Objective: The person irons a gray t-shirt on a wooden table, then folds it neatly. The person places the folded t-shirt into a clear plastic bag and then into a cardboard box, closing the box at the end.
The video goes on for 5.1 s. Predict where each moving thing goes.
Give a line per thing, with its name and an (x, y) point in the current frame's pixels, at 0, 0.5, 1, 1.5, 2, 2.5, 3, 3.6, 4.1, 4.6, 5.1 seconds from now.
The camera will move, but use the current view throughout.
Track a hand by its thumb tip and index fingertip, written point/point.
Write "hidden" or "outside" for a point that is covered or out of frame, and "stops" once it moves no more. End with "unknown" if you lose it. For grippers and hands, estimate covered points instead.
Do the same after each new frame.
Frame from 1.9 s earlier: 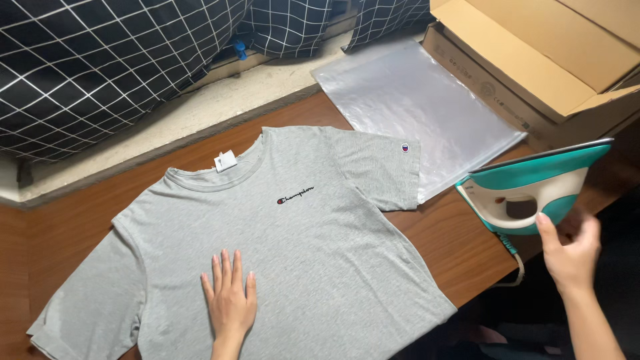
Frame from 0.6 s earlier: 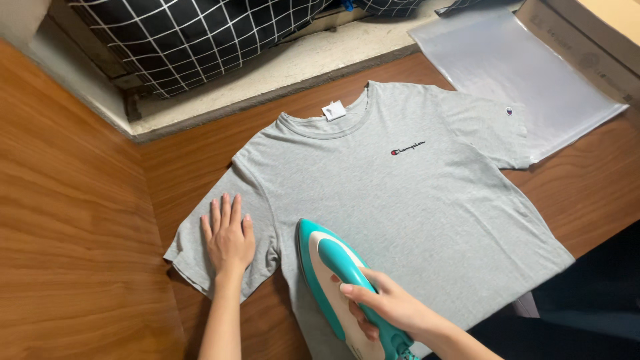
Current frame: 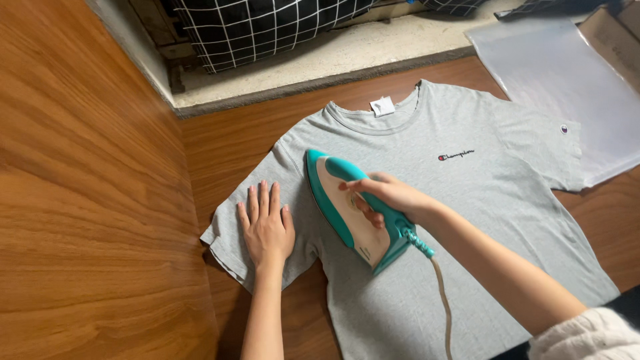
teal and white iron: (357, 210) (348, 174) (357, 186) (352, 184) (424, 202) (382, 211) (418, 274) (465, 358) (522, 321) (611, 306) (526, 293)
left hand: (286, 210)/(276, 185) (286, 208)/(276, 184) (286, 208)/(276, 184) (286, 208)/(276, 184) (285, 209)/(274, 185) (286, 209)/(276, 185) (287, 209)/(277, 185) (309, 206)/(293, 180) (415, 245)/(407, 221) (427, 244)/(422, 218) (433, 245)/(415, 212)
right hand: (345, 185)/(348, 199) (338, 140)/(336, 151) (344, 159)/(344, 170) (336, 160)/(337, 169) (421, 177)/(415, 187) (370, 191)/(370, 199) (417, 279)/(420, 278) outside (515, 329)/(503, 334) (623, 291)/(597, 294) (521, 302)/(510, 306)

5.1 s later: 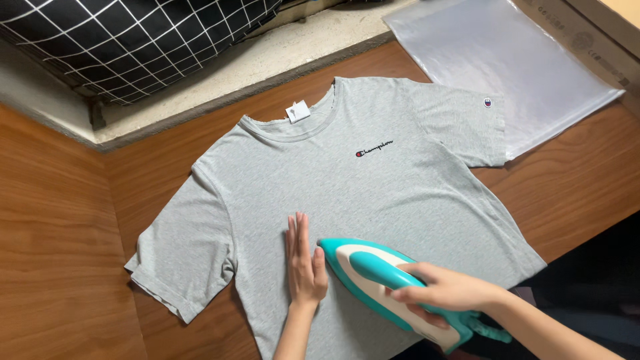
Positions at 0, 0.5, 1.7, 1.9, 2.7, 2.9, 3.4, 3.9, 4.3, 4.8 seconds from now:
teal and white iron: (392, 288) (444, 211) (389, 119) (387, 110) (394, 142) (414, 189) (486, 239) (499, 285) (394, 327) outside
left hand: (317, 249)/(304, 217) (334, 244)/(315, 218) (317, 180)/(306, 155) (318, 180)/(306, 156) (321, 187)/(309, 164) (351, 207)/(340, 183) (352, 213)/(342, 187) (339, 225)/(333, 202) (288, 247)/(284, 221) (283, 250)/(279, 222)
right hand: (391, 297)/(388, 301) (445, 189)/(435, 200) (383, 98)/(386, 112) (384, 82)/(382, 93) (392, 111)/(388, 121) (410, 165)/(421, 180) (494, 212)/(480, 222) (514, 266)/(498, 272) (388, 322)/(393, 329) outside

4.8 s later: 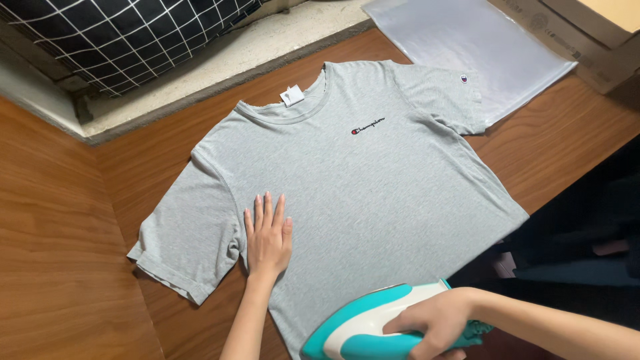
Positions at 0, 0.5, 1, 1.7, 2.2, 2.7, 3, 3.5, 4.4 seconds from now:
teal and white iron: (385, 325) (505, 189) (497, 99) (461, 75) (520, 86) (506, 154) (445, 217) (237, 298) (163, 236)
left hand: (289, 221)/(282, 196) (332, 170)/(323, 152) (415, 123)/(407, 99) (420, 113)/(406, 91) (420, 113)/(406, 94) (360, 155)/(356, 137) (264, 217)/(259, 199) (169, 290)/(155, 269) (113, 269)/(137, 248)
right hand: (419, 357)/(415, 351) (511, 189)/(499, 196) (495, 88)/(491, 101) (459, 61)/(451, 75) (519, 63)/(511, 76) (505, 136)/(521, 150) (440, 199)/(466, 217) (223, 268)/(230, 276) (135, 205)/(140, 230)

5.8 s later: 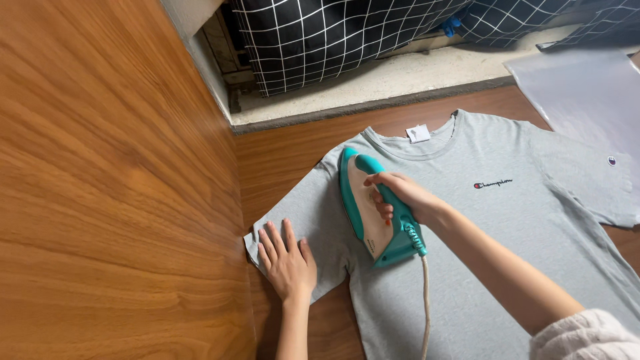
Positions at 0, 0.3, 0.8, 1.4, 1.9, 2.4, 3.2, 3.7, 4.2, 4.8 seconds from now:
teal and white iron: (378, 208) (388, 200) (408, 237) (448, 331) outside (570, 290) outside outside outside outside
left hand: (302, 241)/(284, 221) (303, 242)/(286, 221) (305, 242)/(288, 222) (316, 244)/(300, 219) (454, 256)/(441, 228) (490, 242)/(479, 215) stops
right hand: (370, 179)/(367, 187) (383, 169)/(381, 179) (413, 228)/(412, 233) outside/(497, 357) outside (639, 270)/outside outside outside outside outside

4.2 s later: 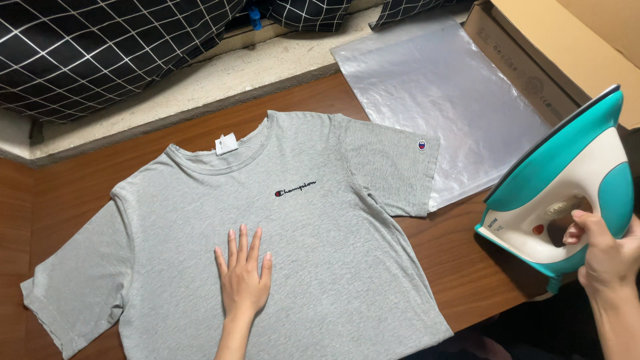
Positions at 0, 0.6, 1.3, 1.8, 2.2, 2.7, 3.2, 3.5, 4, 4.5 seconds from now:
teal and white iron: (565, 195) (563, 203) (559, 230) (560, 235) (515, 231) stops
gray t-shirt: (258, 255) (258, 255) (258, 255) (258, 255) (258, 255) (258, 260) (258, 262) (261, 257) (258, 241) (259, 246)
left hand: (268, 257)/(258, 229) (269, 256)/(258, 229) (265, 259)/(254, 232) (252, 260)/(242, 235) (147, 312)/(144, 308) (128, 327)/(122, 343) (131, 318)/(134, 332) (117, 315)/(131, 311) (101, 243)/(109, 248) (103, 254)/(110, 258)
right hand: (577, 209)/(586, 220) (563, 226)/(568, 244) (548, 257)/(540, 256) (545, 262)/(570, 255) (414, 256)/(416, 251) (376, 231)/(388, 235) (369, 229)/(376, 241) (382, 218)/(384, 229) (353, 160)/(360, 168) (355, 170)/(360, 176)

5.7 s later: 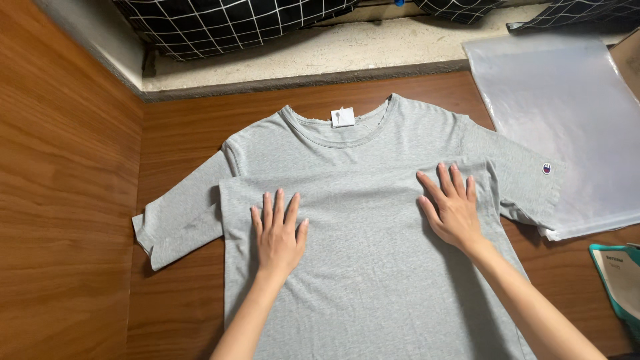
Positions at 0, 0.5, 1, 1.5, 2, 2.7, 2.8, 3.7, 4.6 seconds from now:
teal and white iron: (620, 280) (620, 280) (620, 280) (620, 280) outside (522, 277) (460, 261) (297, 245) (294, 287)
gray t-shirt: (362, 230) (358, 206) (362, 209) (357, 211) stops
left hand: (306, 222)/(297, 196) (305, 191)/(296, 164) (292, 222)/(281, 193) (328, 226)/(314, 198) (355, 232)/(351, 203) (242, 210)/(244, 188) (219, 216)/(226, 196) (211, 214)/(222, 197) (194, 222)/(190, 191)
right hand: (421, 199)/(418, 175) (414, 171)/(414, 149) (439, 201)/(438, 177) (578, 264)/(580, 239) outside (554, 270)/(538, 281) (461, 253)/(466, 260) (268, 246)/(280, 249) (258, 300)/(280, 299)

